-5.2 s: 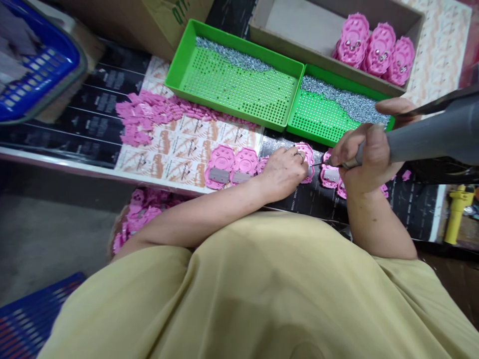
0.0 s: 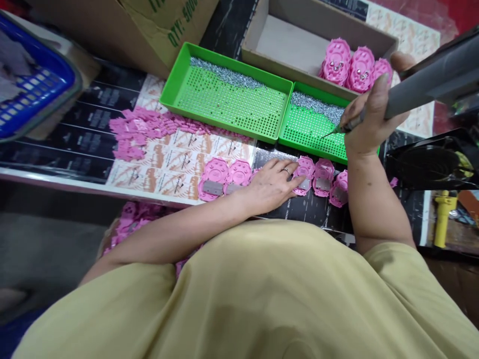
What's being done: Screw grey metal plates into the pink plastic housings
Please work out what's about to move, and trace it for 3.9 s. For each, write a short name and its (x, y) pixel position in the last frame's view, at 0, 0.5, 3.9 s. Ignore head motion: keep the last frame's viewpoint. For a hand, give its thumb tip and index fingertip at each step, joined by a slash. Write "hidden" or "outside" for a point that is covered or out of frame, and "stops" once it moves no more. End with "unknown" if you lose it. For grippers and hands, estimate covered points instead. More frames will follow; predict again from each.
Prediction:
grey electric screwdriver: (408, 96) hidden (393, 181)
pink plastic housing with grey plate: (258, 178) (258, 178) (266, 188)
left hand: (294, 191)/(303, 177) (297, 188)/(306, 179) (265, 201)/(265, 194)

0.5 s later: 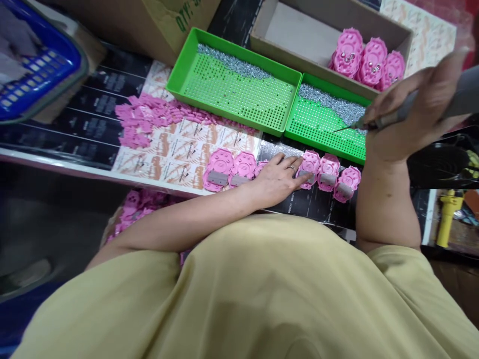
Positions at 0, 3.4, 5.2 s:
grey electric screwdriver: hidden (401, 175) (372, 148)
pink plastic housing with grey plate: (263, 173) (270, 182) (283, 165)
left hand: (301, 183)/(310, 174) (268, 194)/(268, 188) (278, 173)/(278, 173)

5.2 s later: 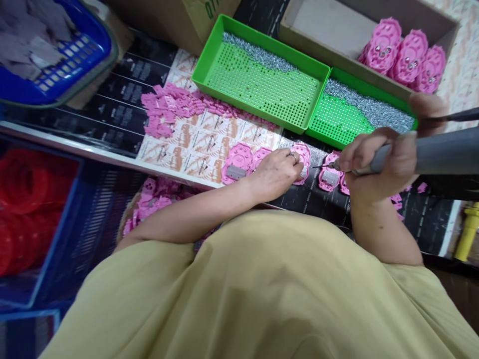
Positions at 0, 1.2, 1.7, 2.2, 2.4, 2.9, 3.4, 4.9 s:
grey electric screwdriver: (419, 156) (419, 131) (465, 136) outside (472, 76) (459, 82) (468, 131) (437, 176)
pink plastic housing with grey plate: (300, 163) (300, 163) (300, 163) (308, 165) stops
left hand: (295, 171)/(295, 170) (293, 171)/(291, 173) (294, 172)/(292, 174) (304, 174)/(305, 170) (303, 172)/(305, 169) (306, 173)/(305, 168) (307, 173)/(305, 169) (302, 171)/(304, 172)
right hand: (402, 128)/(383, 108) (347, 136)/(361, 106) (419, 131)/(396, 109) (404, 92)/(392, 61) (396, 89)/(394, 61) (418, 65)/(423, 60) outside/(410, 124) (417, 154)/(427, 126)

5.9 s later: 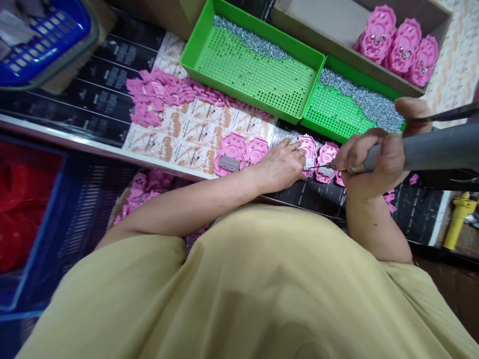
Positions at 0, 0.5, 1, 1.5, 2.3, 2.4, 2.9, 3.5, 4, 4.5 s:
grey electric screwdriver: (415, 153) (445, 100) (472, 54) (453, 54) (431, 126) (423, 151) (410, 153) (474, 59) (453, 55) hidden
left hand: (304, 176)/(300, 162) (302, 175)/(301, 162) (303, 178)/(305, 153) (301, 176)/(303, 154) (303, 174)/(305, 155) (303, 174)/(305, 154) (303, 173)/(306, 153) (301, 177)/(308, 157) (304, 175)/(311, 163) (301, 175)/(315, 165)

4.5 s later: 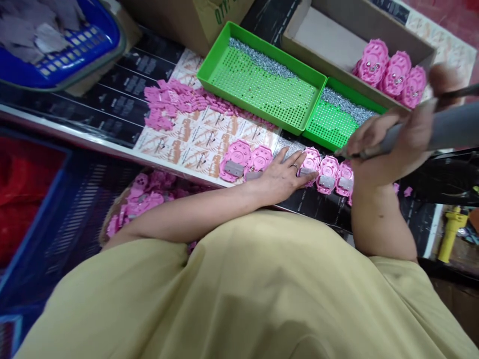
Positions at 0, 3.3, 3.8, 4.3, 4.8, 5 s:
grey electric screwdriver: hidden hidden hidden hidden (449, 100) (428, 86)
pink plastic housing with grey plate: (258, 164) (260, 165) (261, 164) (261, 164) (290, 156) (290, 156)
left hand: (302, 182)/(316, 173) (258, 178)/(260, 166) (257, 176)/(256, 168) (254, 173)/(256, 170) (284, 162)/(284, 161) (286, 163)/(284, 162)

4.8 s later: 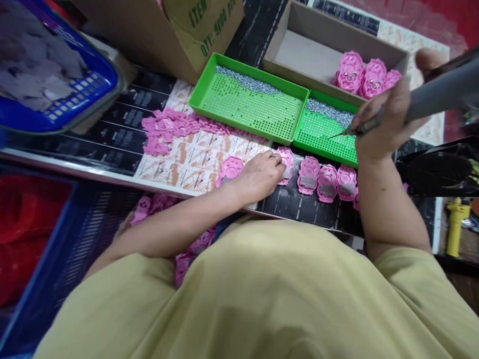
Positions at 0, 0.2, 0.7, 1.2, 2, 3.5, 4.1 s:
grey electric screwdriver: (419, 104) (401, 91) (381, 95) (369, 107) (341, 138) hidden (343, 151)
right hand: (407, 76)/(424, 64) (377, 62)/(384, 57) (359, 75)/(360, 68) unknown

